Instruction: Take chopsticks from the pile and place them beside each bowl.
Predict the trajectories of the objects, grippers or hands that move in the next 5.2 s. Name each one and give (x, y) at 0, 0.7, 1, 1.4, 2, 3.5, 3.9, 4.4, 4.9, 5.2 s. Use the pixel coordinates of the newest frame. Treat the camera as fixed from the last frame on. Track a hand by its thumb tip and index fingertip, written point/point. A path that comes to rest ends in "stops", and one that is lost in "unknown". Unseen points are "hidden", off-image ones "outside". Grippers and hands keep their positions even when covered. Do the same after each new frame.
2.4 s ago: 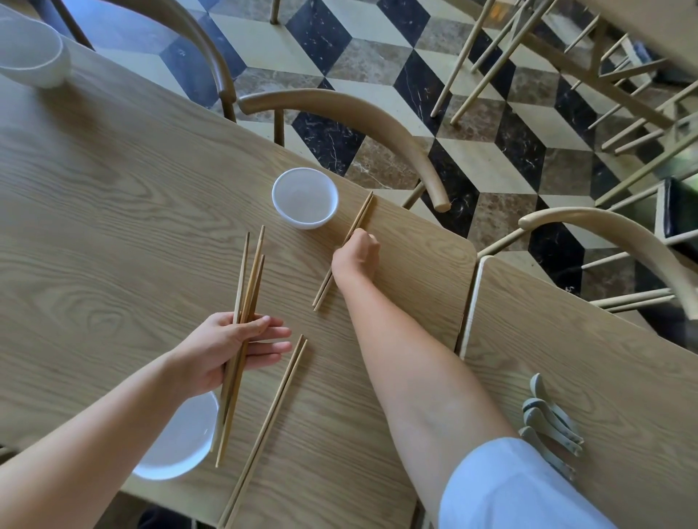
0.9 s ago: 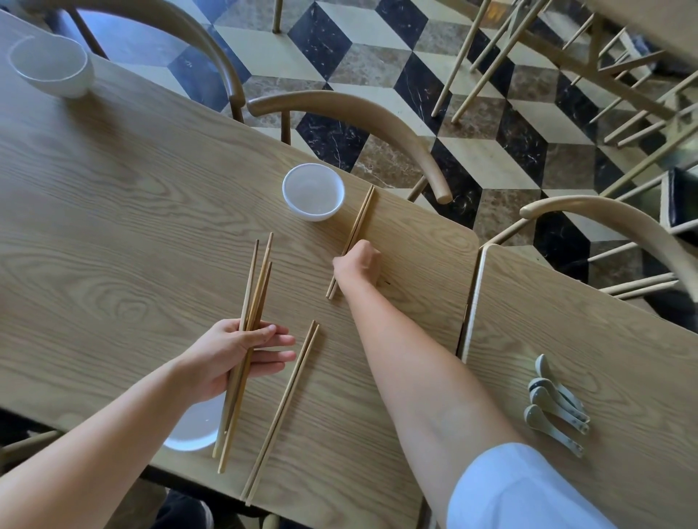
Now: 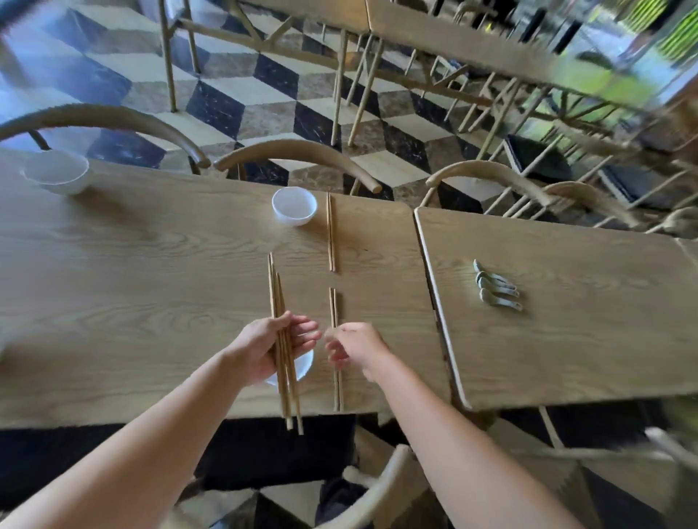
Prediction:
bunch of wooden chopsticks: (284, 344) (268, 384) (278, 401) (310, 376) (300, 369) (285, 364) (285, 356) (277, 360) stops
left hand: (293, 316)/(311, 324) (286, 351)/(304, 364) (302, 374)/(317, 387) (326, 352)/(340, 365) (317, 344)/(328, 355) (301, 337)/(313, 349) (300, 331)/(313, 341) (292, 334)/(304, 344) stops
right hand: (328, 336)/(324, 341) (269, 423)/(274, 423) (275, 443)/(278, 443) (364, 369)/(360, 372) (338, 330)/(339, 329) (333, 307)/(338, 313) (338, 302)/(335, 308) (342, 304)/(337, 311) (345, 302)/(341, 311) (336, 304)/(334, 311)

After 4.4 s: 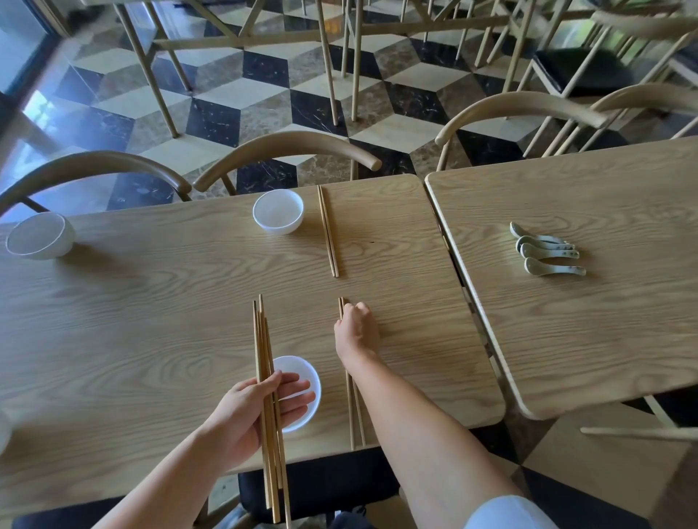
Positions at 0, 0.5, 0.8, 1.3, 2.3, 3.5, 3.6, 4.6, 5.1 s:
bunch of wooden chopsticks: (269, 408) (268, 409) (270, 408) (266, 409) outside outside outside outside outside
pair of wooden chopsticks: hidden hidden hidden hidden (26, 427) (2, 488) outside (65, 414) (61, 417)
left hand: (282, 374)/(300, 380) (280, 374)/(298, 382) (282, 373)/(299, 381) (276, 369)/(296, 378) outside/(19, 479) outside outside outside outside
right hand: (350, 312)/(346, 322) (352, 311)/(349, 323) (344, 314)/(344, 322) (336, 320)/(336, 328) (53, 403)/(40, 407) outside/(12, 490) outside (65, 423)/(79, 421) (68, 428)/(79, 428)

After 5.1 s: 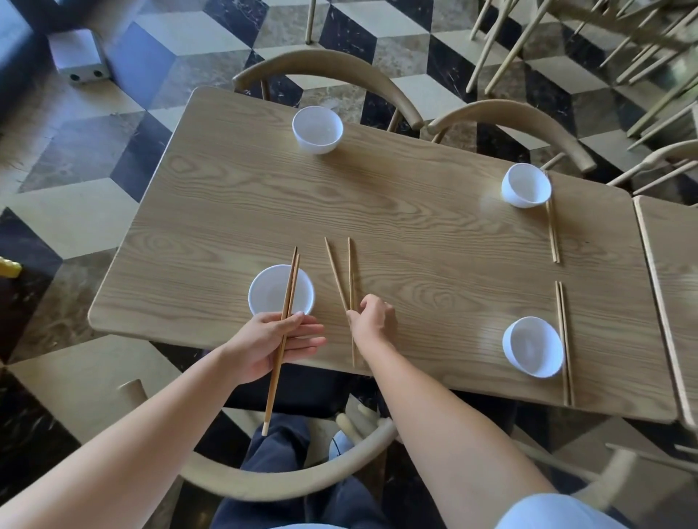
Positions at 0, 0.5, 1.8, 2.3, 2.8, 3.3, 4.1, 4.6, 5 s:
bunch of wooden chopsticks: (281, 340) (279, 344) (280, 368) (272, 366) (271, 366) (274, 355) (340, 204) (364, 176) (365, 178)
left hand: (305, 316)/(319, 325) (302, 321)/(315, 330) (303, 344)/(317, 352) (294, 343)/(308, 351) (293, 344)/(307, 352) (298, 334)/(312, 342) (341, 183)/(348, 200) (301, 212)/(287, 185) (299, 212)/(285, 186)
right hand: (356, 313)/(365, 316) (357, 313)/(358, 313) (348, 325)/(349, 320) unknown

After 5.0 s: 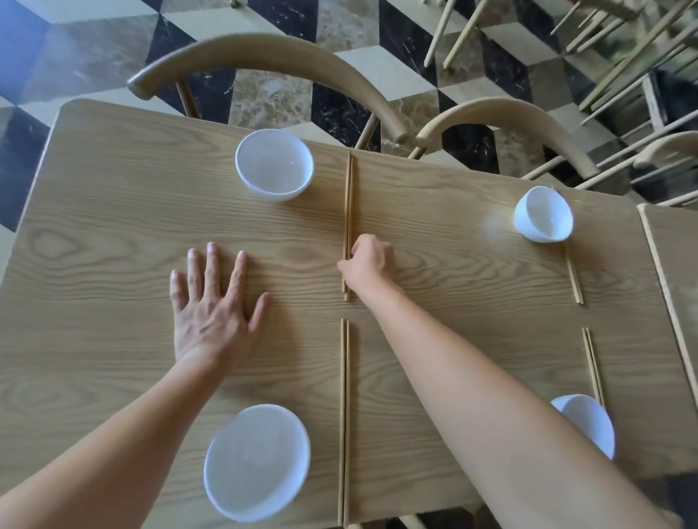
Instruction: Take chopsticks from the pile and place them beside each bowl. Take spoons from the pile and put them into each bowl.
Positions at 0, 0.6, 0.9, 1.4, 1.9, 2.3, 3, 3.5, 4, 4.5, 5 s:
bunch of wooden chopsticks: (348, 226) (347, 222) (346, 220) (346, 219) (338, 212) stops
left hand: (264, 294)/(236, 255) (263, 293)/(236, 255) (263, 293)/(235, 255) (262, 294)/(235, 256) (264, 294)/(240, 254) (253, 393)/(246, 371) outside outside outside outside outside
right hand: (348, 261)/(353, 256) (344, 256)/(350, 252) (339, 252)/(350, 252) (340, 248)/(352, 250) (388, 318)/(391, 315) (443, 452)/(438, 433) outside outside outside outside outside

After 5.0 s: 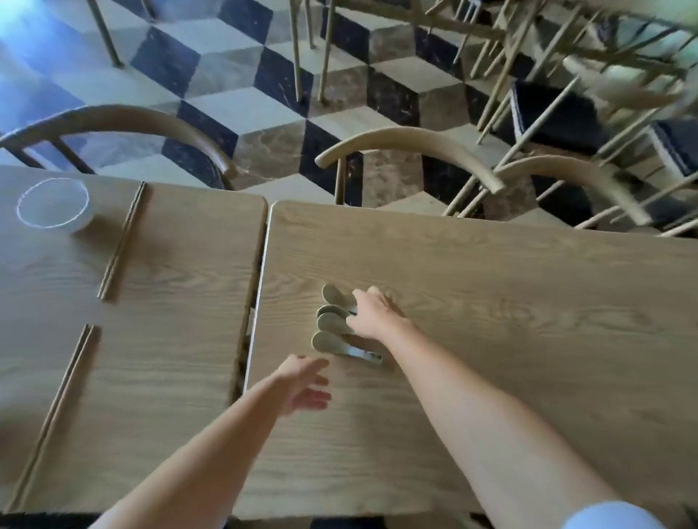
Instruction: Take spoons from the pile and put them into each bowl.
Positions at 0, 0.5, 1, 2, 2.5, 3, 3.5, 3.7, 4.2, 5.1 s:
bunch of ceramic spoons: (342, 323) (332, 331) (219, 401) outside outside outside outside outside (23, 273) outside
ceramic spoon: hidden hidden (243, 407) outside outside outside outside stops
ceramic spoon: hidden hidden hidden hidden hidden outside outside (2, 213) (69, 211) (73, 211)
left hand: (329, 364)/(326, 370) (342, 341)/(350, 334) (226, 395)/(236, 394) outside outside outside outside outside (10, 270)/(24, 259) outside
right hand: (352, 316)/(358, 304) (351, 343)/(349, 330) (226, 422)/(222, 429) outside outside outside outside (23, 203)/(11, 206) (87, 206)/(79, 205) outside

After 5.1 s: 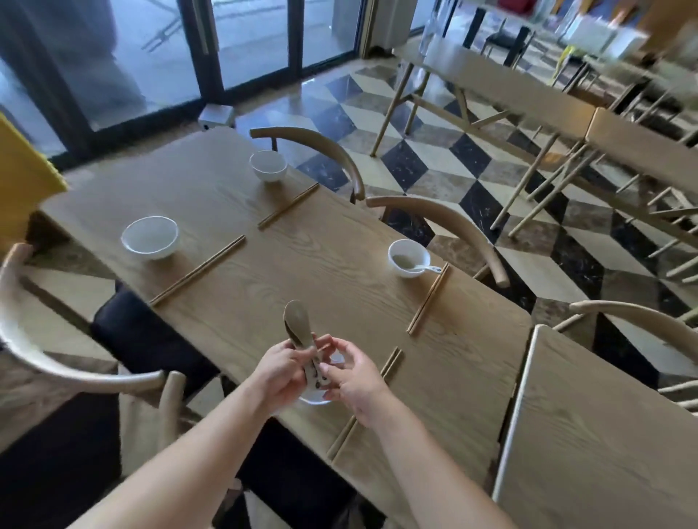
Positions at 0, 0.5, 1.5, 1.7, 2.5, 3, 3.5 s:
bunch of ceramic spoons: (305, 344) outside outside (30, 217) (106, 184) (224, 174) (269, 165)
ceramic spoon: hidden (35, 426) (162, 243) (167, 249) (163, 251) stops
left hand: (320, 351)/(329, 344) outside (9, 232)/(24, 241) (38, 221)/(50, 228) (103, 194)/(102, 201) (176, 201)/(192, 189) (194, 209)/(200, 196)
right hand: (319, 369)/(324, 344) (10, 500)/(17, 499) (163, 251)/(155, 245) (172, 253)/(164, 246) (93, 208)/(101, 210) (232, 187)/(231, 183) (282, 174)/(281, 173)

